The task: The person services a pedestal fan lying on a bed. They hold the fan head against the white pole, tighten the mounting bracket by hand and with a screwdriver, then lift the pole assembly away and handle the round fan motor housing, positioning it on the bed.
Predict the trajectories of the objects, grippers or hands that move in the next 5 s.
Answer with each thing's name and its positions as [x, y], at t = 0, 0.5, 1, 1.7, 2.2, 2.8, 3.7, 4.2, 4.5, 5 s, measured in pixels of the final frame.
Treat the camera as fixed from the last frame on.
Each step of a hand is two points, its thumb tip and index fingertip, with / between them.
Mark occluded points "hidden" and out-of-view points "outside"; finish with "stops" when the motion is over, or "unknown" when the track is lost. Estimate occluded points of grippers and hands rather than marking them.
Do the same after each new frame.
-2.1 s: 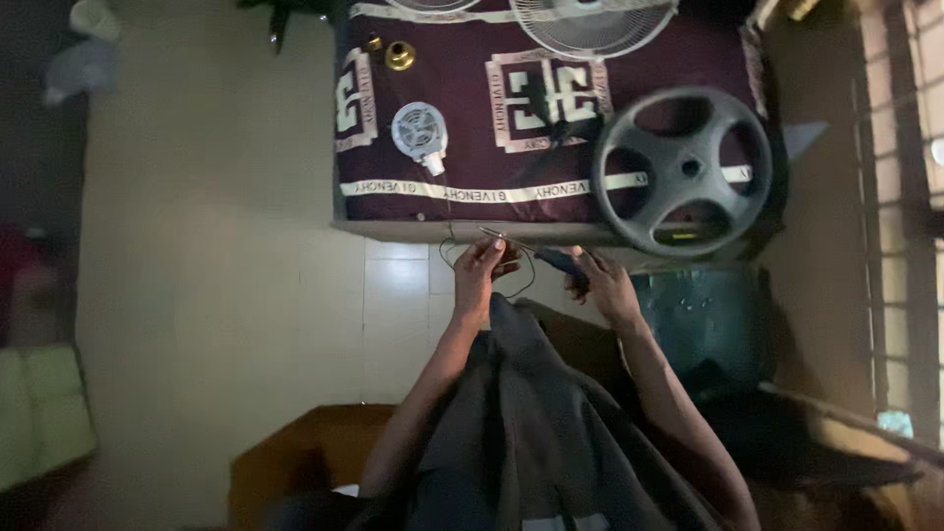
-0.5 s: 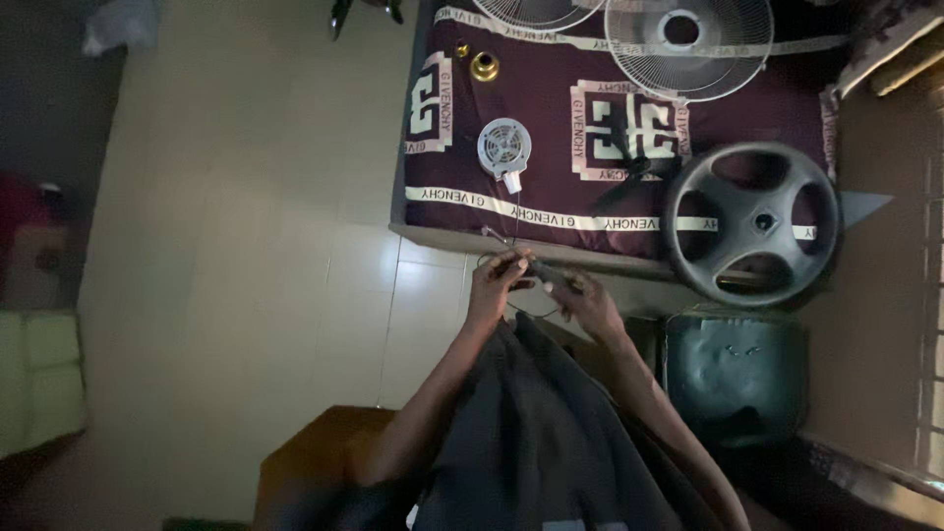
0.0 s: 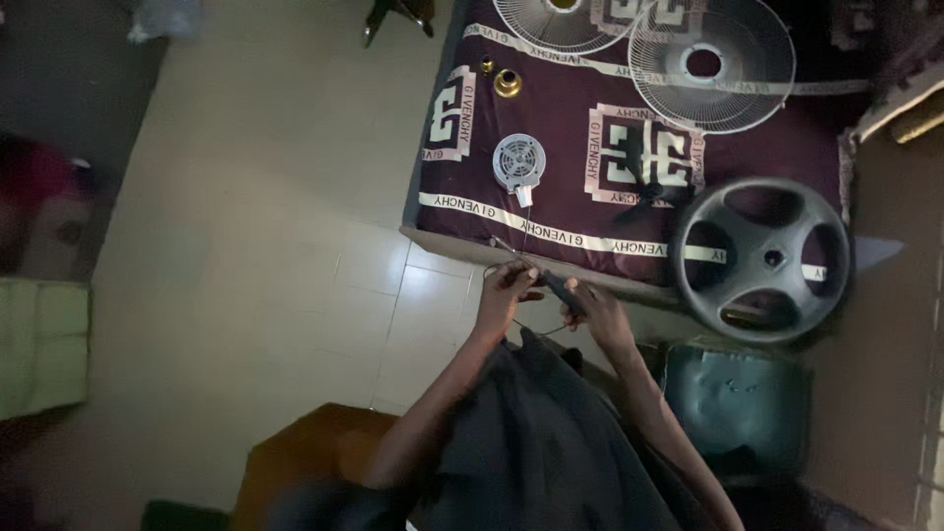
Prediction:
white round fan motor housing: [518, 161] [518, 161] [518, 161] [518, 161] [518, 161] [520, 162] [508, 166] [498, 153] [500, 154] [496, 164]
black-handled screwdriver: [544, 276] [584, 282] [629, 312] [629, 244] [578, 180] [549, 167] [535, 157] [533, 157] [539, 141] [508, 123]
thin black motor wire: [528, 327] [501, 285] [511, 294] [562, 279] [519, 279] [520, 288] stops
left hand: [535, 267]/[541, 266] [587, 273]/[585, 267] [634, 304]/[633, 293] [535, 220]/[535, 216] [488, 169]/[489, 176] [490, 118]/[507, 165] [503, 180]/[498, 135] [516, 173]/[475, 133] [517, 176]/[478, 136] [509, 186]/[474, 146]
right hand: [574, 284]/[564, 295] [605, 294]/[597, 289] [637, 331]/[633, 310] [608, 261]/[614, 253] [564, 175]/[543, 183] [525, 144]/[517, 180] [515, 180]/[540, 136] [521, 172]/[534, 150] [557, 155]/[548, 145] [523, 130]/[512, 120]

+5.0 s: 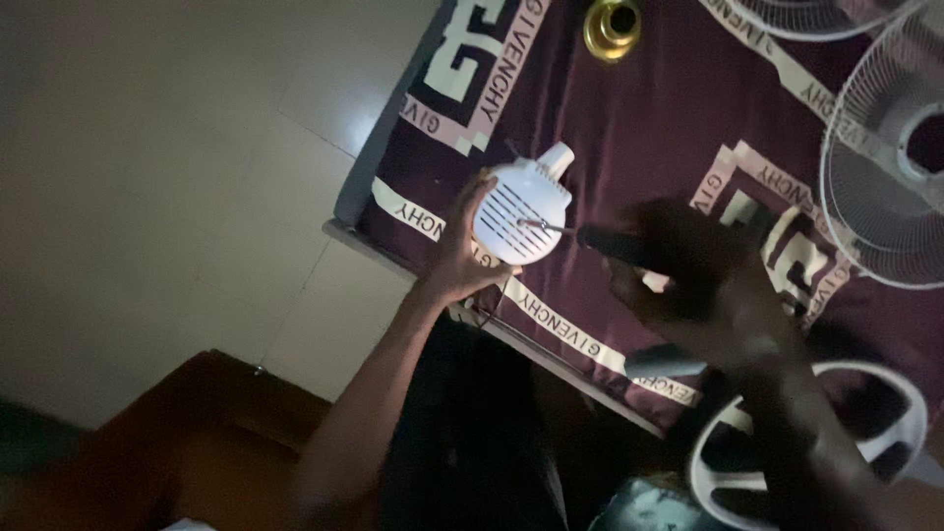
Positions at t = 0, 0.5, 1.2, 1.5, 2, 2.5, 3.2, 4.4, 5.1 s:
white round fan motor housing: [521, 214] [518, 210] [532, 211] [527, 209] [512, 208] [504, 202] [517, 205] [534, 210] [530, 205]
black-handled screwdriver: [584, 235] [562, 225] [564, 239] [555, 226] [540, 230] hidden hidden [567, 235] [566, 231]
left hand: [526, 270]/[493, 171] [528, 268]/[491, 167] [541, 268]/[509, 167] [545, 267]/[504, 163] [567, 246]/[488, 169] [557, 240]/[475, 164] [554, 256]/[503, 163] [561, 260]/[516, 167] [557, 257]/[508, 164]
right hand: [612, 275]/[597, 233] [592, 254]/[586, 234] [562, 274]/[558, 240] [560, 258]/[549, 234] [556, 258]/[539, 232] [547, 249]/[521, 230] [555, 259]/[531, 231] [567, 245]/[564, 224] [571, 243]/[555, 193]

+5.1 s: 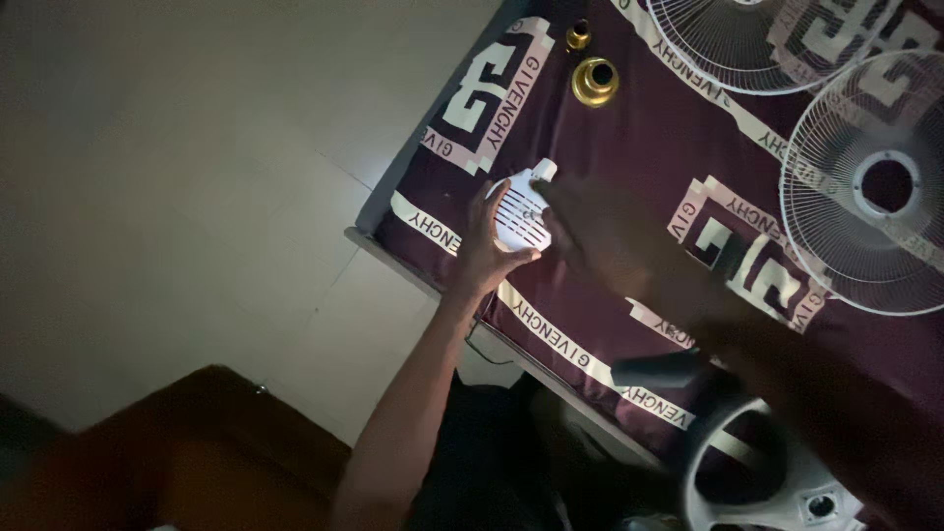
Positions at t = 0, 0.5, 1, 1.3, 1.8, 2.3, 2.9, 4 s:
right hand: [549, 224]/[538, 186] [542, 239]/[508, 182] [561, 234]/[527, 189] [559, 245]/[531, 193] [546, 235]/[543, 167] [558, 242]/[527, 189] [549, 230]/[549, 170] [568, 248]/[548, 197]

